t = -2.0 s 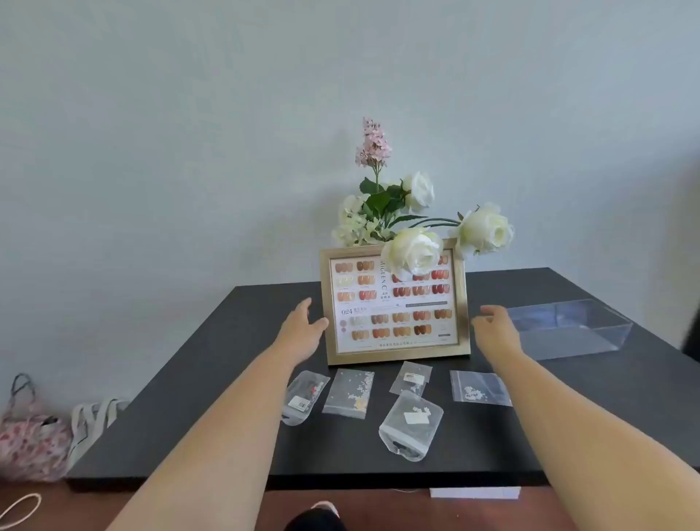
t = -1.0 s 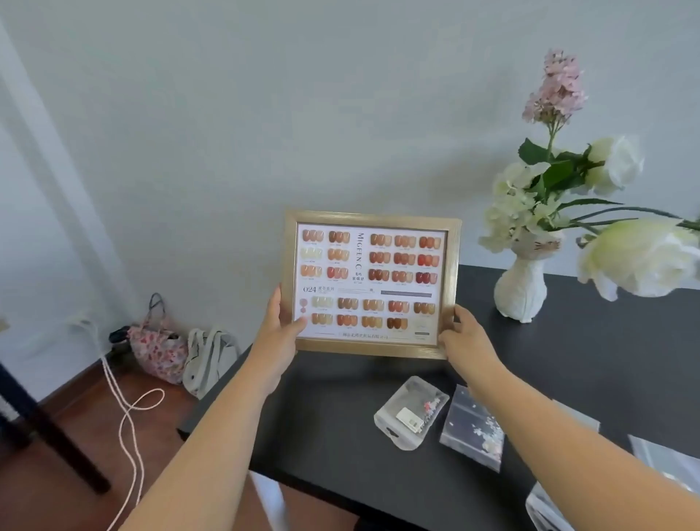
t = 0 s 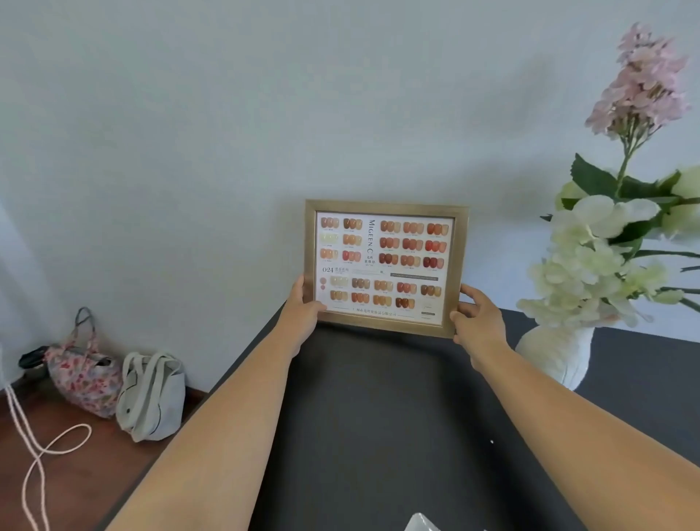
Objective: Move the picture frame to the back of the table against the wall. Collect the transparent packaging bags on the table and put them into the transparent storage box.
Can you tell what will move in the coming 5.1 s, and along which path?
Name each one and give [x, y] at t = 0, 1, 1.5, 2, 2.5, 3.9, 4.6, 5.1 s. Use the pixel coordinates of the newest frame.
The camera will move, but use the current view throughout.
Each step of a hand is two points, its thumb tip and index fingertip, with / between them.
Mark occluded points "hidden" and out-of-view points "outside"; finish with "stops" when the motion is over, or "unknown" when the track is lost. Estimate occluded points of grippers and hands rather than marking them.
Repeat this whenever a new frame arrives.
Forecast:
gold picture frame with nail color chart: [384, 267] [399, 265] [398, 264] [403, 268] stops
rounded clear pouch with red charms: [421, 523] [421, 523] [421, 523] [421, 523] [421, 523] outside outside outside
left hand: [325, 305]/[310, 276] [330, 313]/[318, 271] [330, 316]/[313, 288] [338, 355]/[321, 319] [436, 426]/[423, 408] outside outside outside
right hand: [449, 310]/[459, 286] [456, 321]/[462, 298] [454, 328]/[469, 296] [461, 369]/[448, 347] [515, 446]/[493, 413] outside outside outside

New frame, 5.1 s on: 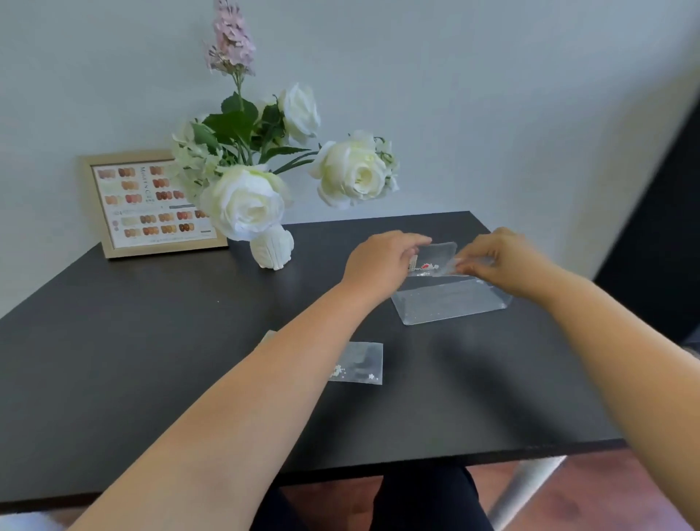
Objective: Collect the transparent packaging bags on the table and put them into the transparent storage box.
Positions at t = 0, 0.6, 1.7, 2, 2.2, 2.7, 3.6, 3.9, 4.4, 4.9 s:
rounded clear pouch with red charms: [431, 261] [440, 300] [440, 300] [440, 300] [440, 300] [440, 300] hidden hidden hidden hidden
clear zip bag with colorful charms: [472, 266] [468, 297] hidden hidden hidden hidden hidden hidden hidden hidden
small clear bag with label: [266, 357] [266, 357] [269, 351] [286, 331] [312, 309] [423, 264] hidden hidden hidden hidden
clear zip bag with white charms: [357, 362] [357, 362] [345, 359] [349, 344] [373, 304] [471, 273] hidden hidden hidden hidden
rounded clear pouch with white charms: [240, 414] [240, 414] [240, 414] [240, 414] [240, 414] [240, 414] [240, 414] [240, 414] [235, 415] [315, 331]
left hand: [408, 245]/[428, 236] [421, 274]/[415, 258] [283, 368]/[236, 355] [278, 346]/[266, 339] [295, 315]/[299, 314] [401, 250]/[414, 254] [385, 304]/[392, 282] [317, 357]/[318, 316] [256, 436]/[264, 343] [324, 317]/[332, 277]
right hand: [457, 266]/[451, 262] [484, 271]/[472, 255] [341, 379]/[353, 331] [348, 366]/[358, 344] [379, 318]/[380, 315] [479, 274]/[477, 279] [461, 280]/[450, 274] [439, 287]/[428, 281] [431, 292]/[419, 286] [466, 295]/[459, 284]

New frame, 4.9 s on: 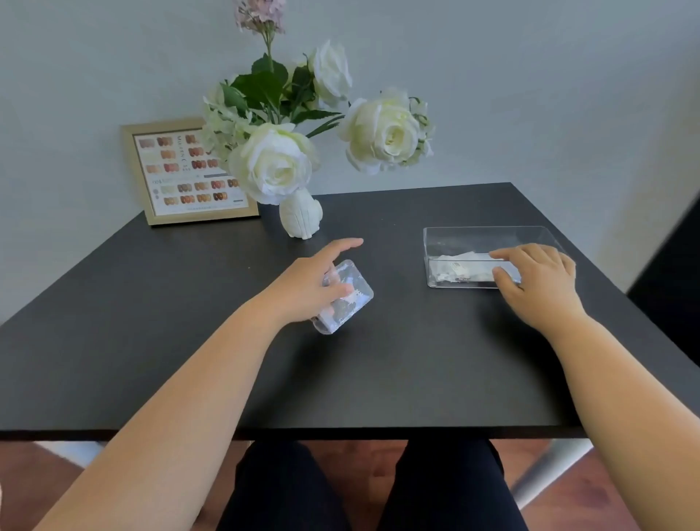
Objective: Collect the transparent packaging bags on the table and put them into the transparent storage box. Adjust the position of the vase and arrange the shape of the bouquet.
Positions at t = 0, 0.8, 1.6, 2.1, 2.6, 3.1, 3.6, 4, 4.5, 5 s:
rounded clear pouch with white charms: [341, 297] [489, 236] hidden hidden hidden hidden hidden hidden hidden hidden
white cat-shaped vase: [300, 211] [300, 211] [300, 211] [300, 211] [300, 211] [300, 194] [304, 185] [307, 184] [289, 174] [289, 174]
bouquet of white and pink flowers: [293, 118] [293, 118] [293, 118] [293, 118] [293, 118] [298, 124] [299, 114] [297, 110] [253, 88] [272, 56]
left hand: [351, 284]/[360, 244] [486, 228]/[488, 220] [453, 245]/[452, 234] [295, 279]/[298, 266] [280, 231]/[278, 226] [295, 228]/[295, 223] [307, 205]/[298, 194] [308, 201]/[298, 189] [246, 152]/[208, 120] [243, 51]/[225, 14]
right hand: [502, 268]/[494, 257] [537, 279]/[520, 257] [529, 276]/[516, 254] [372, 304]/[357, 279] [324, 232]/[323, 219] [319, 233]/[322, 229] [316, 224]/[326, 204] [318, 221]/[328, 203] [299, 159]/[336, 143] [278, 17]/[299, 9]

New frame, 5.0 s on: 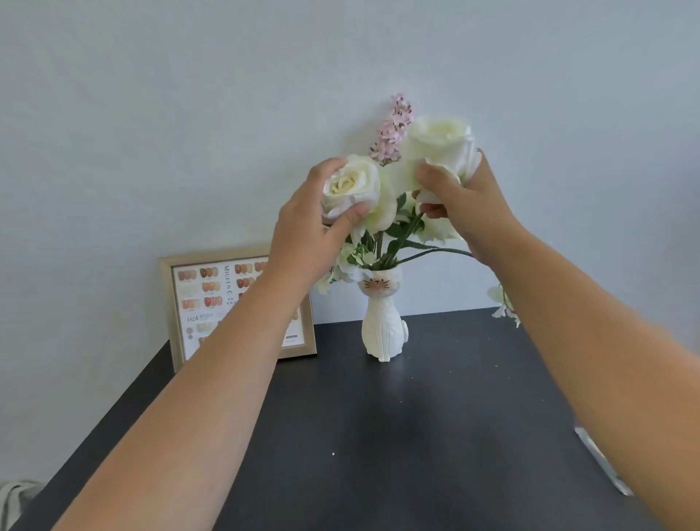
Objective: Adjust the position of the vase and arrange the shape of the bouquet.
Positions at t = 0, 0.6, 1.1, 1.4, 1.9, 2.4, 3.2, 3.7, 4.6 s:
bouquet of white and pink flowers: [394, 203] [393, 222] [408, 226] [409, 232] [398, 220] [390, 222] stops
left hand: [369, 201]/[346, 162] [375, 250]/[363, 229] [411, 263]/[412, 215] [403, 272]/[408, 252] [391, 278]/[395, 264] [384, 276]/[392, 252] [387, 278]/[398, 252] [363, 263]/[356, 233] [329, 226]/[336, 215]
right hand: [418, 167]/[429, 155] [389, 241]/[388, 220] [435, 364]/[432, 343] [493, 295]/[555, 271] [419, 167]/[427, 162] [393, 159]/[410, 164] [379, 222]/[397, 210] [383, 230]/[402, 225] [415, 221]/[412, 214]

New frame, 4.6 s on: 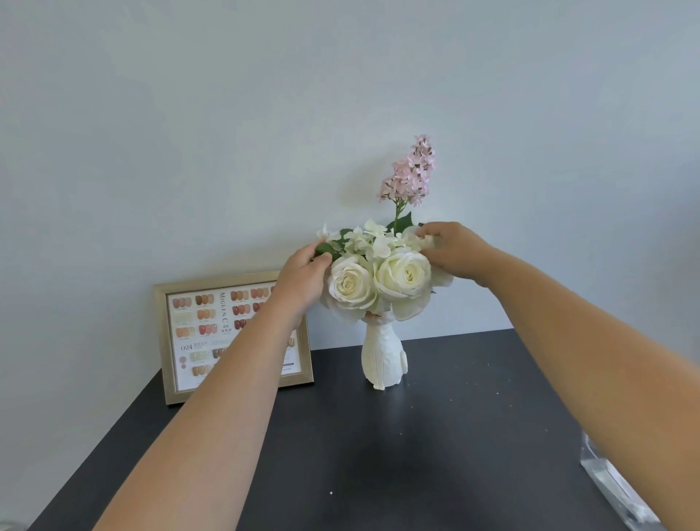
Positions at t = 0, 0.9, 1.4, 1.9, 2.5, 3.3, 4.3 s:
left hand: [326, 253]/[333, 242] [323, 255]/[310, 246] [336, 258]/[329, 246] [325, 269]/[313, 254] [331, 273]/[337, 247] [331, 259]/[328, 233] [364, 347]/[367, 334]
right hand: [411, 248]/[408, 240] [422, 235]/[419, 239] [420, 236]/[398, 237] [387, 230]/[380, 235] [383, 238]/[386, 244] [382, 227]/[393, 228] [393, 356]/[395, 334]

